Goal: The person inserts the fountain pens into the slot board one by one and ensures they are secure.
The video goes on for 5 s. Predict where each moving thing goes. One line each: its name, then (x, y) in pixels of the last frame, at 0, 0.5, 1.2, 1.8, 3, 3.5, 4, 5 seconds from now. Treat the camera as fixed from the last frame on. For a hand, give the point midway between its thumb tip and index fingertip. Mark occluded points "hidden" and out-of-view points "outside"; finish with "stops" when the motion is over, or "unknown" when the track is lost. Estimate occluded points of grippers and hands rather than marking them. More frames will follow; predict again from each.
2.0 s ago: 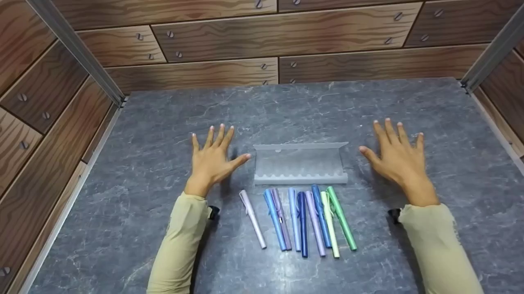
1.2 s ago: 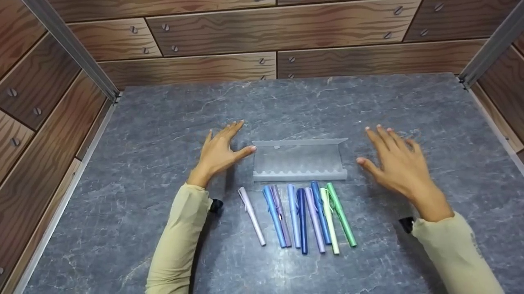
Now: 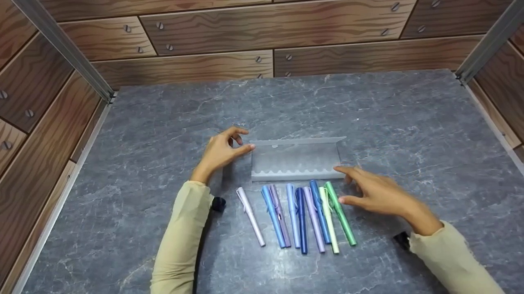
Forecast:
bright green fountain pen: (341, 213) (341, 213) (341, 214) (342, 214) (349, 190) (344, 166) (344, 149) (342, 145)
right hand: (341, 188) (335, 195) (333, 199) (333, 199) (346, 175) (346, 155) (349, 140) (348, 139)

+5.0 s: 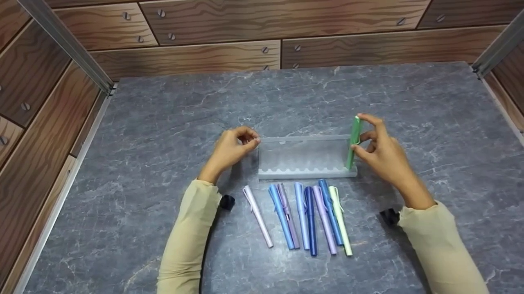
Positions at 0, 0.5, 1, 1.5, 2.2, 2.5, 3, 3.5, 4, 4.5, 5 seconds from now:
right hand: (361, 136) (360, 138) (357, 137) (357, 136) (361, 139) (360, 150) (355, 167) (350, 185) (346, 198) (342, 201) (342, 202)

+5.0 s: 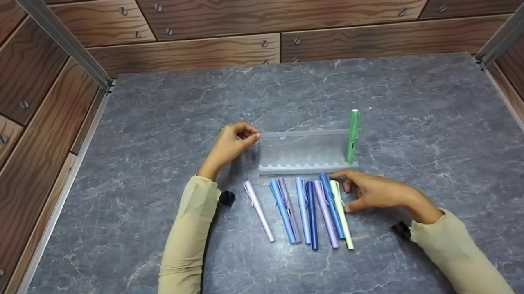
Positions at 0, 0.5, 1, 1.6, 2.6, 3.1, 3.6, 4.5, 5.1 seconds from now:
pale yellow-green fountain pen: (342, 215) (342, 215) (342, 215) (346, 213) (346, 211) (348, 204) (349, 201) (356, 183) (353, 163)
right hand: (343, 196) (343, 196) (343, 197) (345, 195) (343, 195) (344, 189) (348, 184) (357, 166) (358, 149)

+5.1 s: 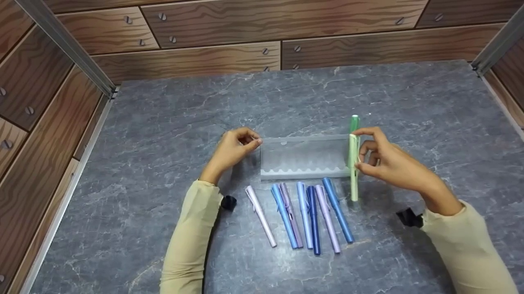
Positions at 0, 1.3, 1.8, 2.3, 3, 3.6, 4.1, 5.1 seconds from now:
pale yellow-green fountain pen: (354, 167) (349, 141) (346, 143) stops
right hand: (358, 154) (358, 133) (356, 137) (353, 139) (350, 138) (349, 140) (348, 159) (339, 193)

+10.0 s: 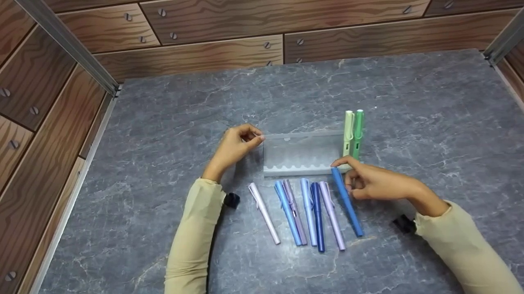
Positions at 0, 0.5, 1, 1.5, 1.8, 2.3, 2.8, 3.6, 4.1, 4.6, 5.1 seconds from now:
medium blue fountain pen: (347, 202) (347, 197) (348, 186) (346, 174) (346, 168) (345, 155) (345, 145) (343, 137) (342, 138) stops
right hand: (346, 184) (348, 179) (350, 169) (350, 158) (351, 152) (352, 141) (354, 134) (354, 128) (352, 129) (349, 132) (346, 134)

